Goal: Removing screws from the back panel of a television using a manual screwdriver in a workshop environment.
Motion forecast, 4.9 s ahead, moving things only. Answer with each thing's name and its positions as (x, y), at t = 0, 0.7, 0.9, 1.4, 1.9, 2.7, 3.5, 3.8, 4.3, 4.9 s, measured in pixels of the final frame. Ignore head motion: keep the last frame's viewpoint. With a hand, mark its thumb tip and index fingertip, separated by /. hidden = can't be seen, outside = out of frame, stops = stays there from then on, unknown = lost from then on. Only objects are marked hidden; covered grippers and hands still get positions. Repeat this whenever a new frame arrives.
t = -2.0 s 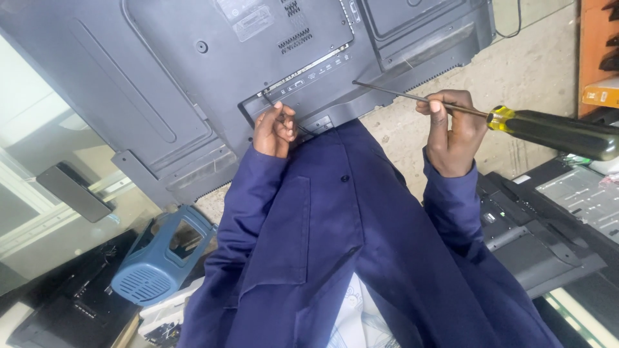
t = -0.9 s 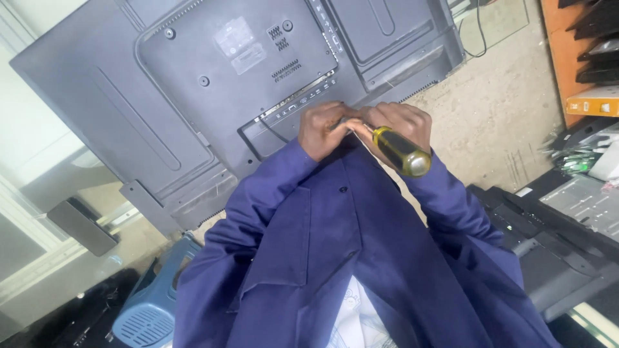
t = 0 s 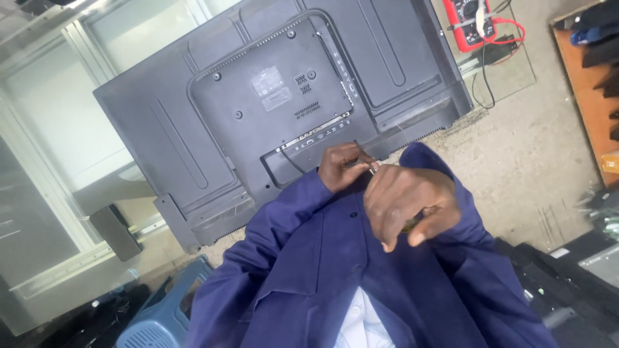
long screwdriver with yellow and black handle: (392, 198) (389, 173) (399, 191) (417, 193) (430, 177) (401, 180) (393, 171) (400, 166) (399, 169) (391, 185)
left hand: (373, 165)/(373, 162) (323, 143)/(330, 137) (320, 137)/(323, 133) (323, 131)/(324, 132) (332, 127)/(330, 129) (335, 132)/(338, 129) (328, 140)/(334, 141) (325, 141)/(331, 140) (322, 149)/(327, 141) (322, 153)/(325, 144)
right hand: (428, 249)/(381, 251) (387, 201)/(376, 172) (391, 214)/(383, 202) (423, 207)/(398, 215) (422, 195)/(407, 189) (395, 194)/(384, 175) (384, 179)/(369, 176) (385, 165)/(384, 149) (389, 165)/(385, 158) (379, 194)/(377, 174)

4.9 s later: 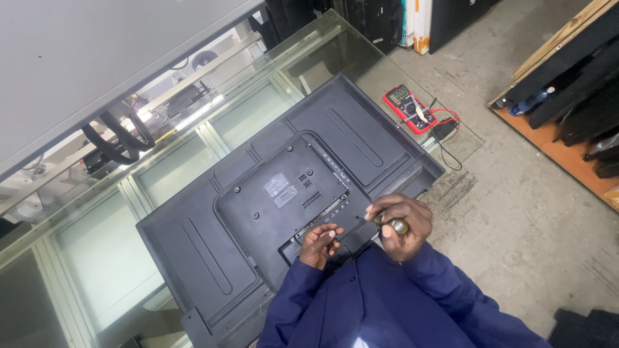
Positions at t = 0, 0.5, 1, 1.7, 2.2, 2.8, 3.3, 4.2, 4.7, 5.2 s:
long screwdriver with yellow and black handle: (388, 223) (386, 221) (389, 216) (388, 212) (386, 215) (396, 201) (415, 208) (419, 209) (432, 204) (414, 181)
left hand: (334, 234)/(335, 226) (334, 238)/(335, 229) (330, 244)/(332, 235) (322, 242)/(327, 239) (304, 242)/(311, 245) (268, 258)/(272, 254) (280, 255)/(288, 252) (295, 252)/(300, 249) (308, 249)/(310, 237) (300, 256)/(304, 239)
right hand: (380, 231)/(376, 220) (378, 228)/(366, 220) (398, 230)/(385, 220) (417, 223)/(402, 227) (415, 230)/(400, 235) (376, 204)/(380, 201) (396, 210)/(407, 209) (383, 217)/(392, 215) (397, 207)/(407, 205) (379, 186)/(384, 181)

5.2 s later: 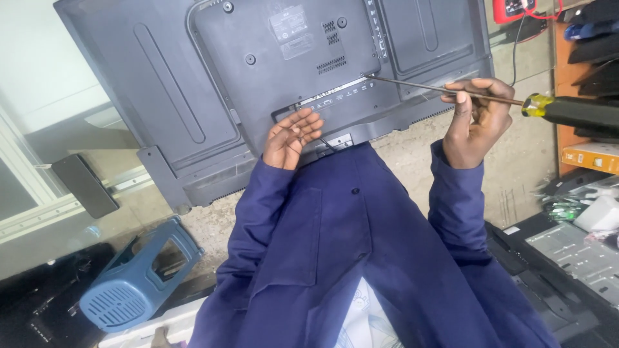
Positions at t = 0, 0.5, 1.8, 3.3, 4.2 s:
long screwdriver with yellow and black handle: (522, 103) (516, 88) (432, 60) (475, 65) (459, 66)
left hand: (299, 132)/(309, 112) (298, 127)/(310, 114) (403, 70)/(403, 64) (302, 117)/(316, 111) (315, 128)/(318, 121)
right hand: (465, 90)/(474, 85) (456, 78)/(462, 73) (432, 81)/(426, 31) (562, 58)/(481, 57) (547, 63)/(516, 48)

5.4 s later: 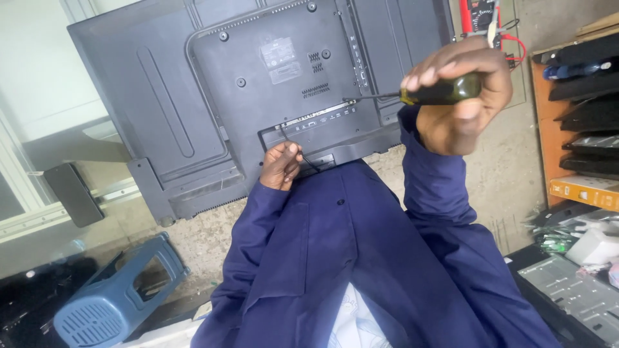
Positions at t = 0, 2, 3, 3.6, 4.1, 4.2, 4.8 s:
long screwdriver with yellow and black handle: (411, 95) (432, 115) (420, 93) (491, 116) (461, 127) (460, 126) (438, 127)
left hand: (294, 146)/(300, 149) (304, 130)/(312, 129) (304, 149)/(304, 140) (297, 140)/(297, 132) (297, 136)/(298, 133) (298, 135)/(300, 133) (300, 127)/(297, 111)
right hand: (465, 100)/(451, 76) (441, 129)/(404, 97) (454, 99)/(459, 58) (447, 112)/(447, 112) (442, 124)/(444, 124) (442, 124)/(444, 124) (431, 126)/(433, 123)

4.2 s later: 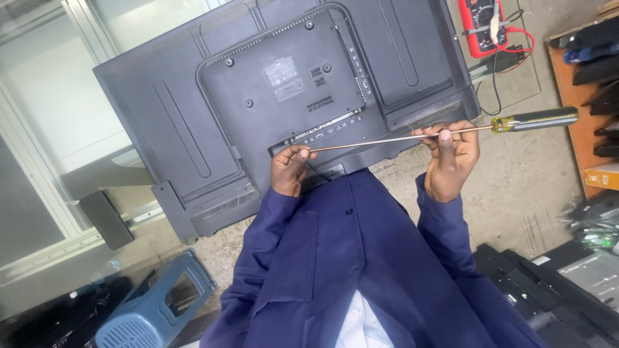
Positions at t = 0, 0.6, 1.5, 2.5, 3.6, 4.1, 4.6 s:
long screwdriver with yellow and black handle: (469, 130) (447, 131) (465, 146) outside outside outside outside
left hand: (307, 151)/(309, 148) (308, 143)/(304, 127) (275, 147)/(294, 127) (344, 146)/(347, 130) (334, 163)/(332, 160) (327, 166)/(325, 162) (324, 169)/(322, 166)
right hand: (450, 129)/(453, 129) (439, 131)/(442, 127) (460, 145)/(468, 142) outside outside outside outside

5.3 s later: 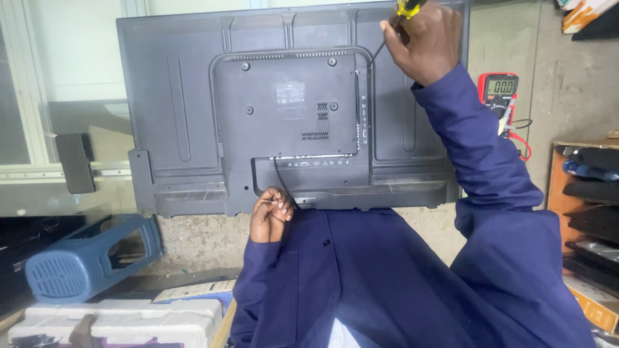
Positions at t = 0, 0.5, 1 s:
long screwdriver with yellow and black handle: (407, 9) (402, 5) (426, 13)
right hand: (386, 23)/(396, 31) (406, 2)/outside outside

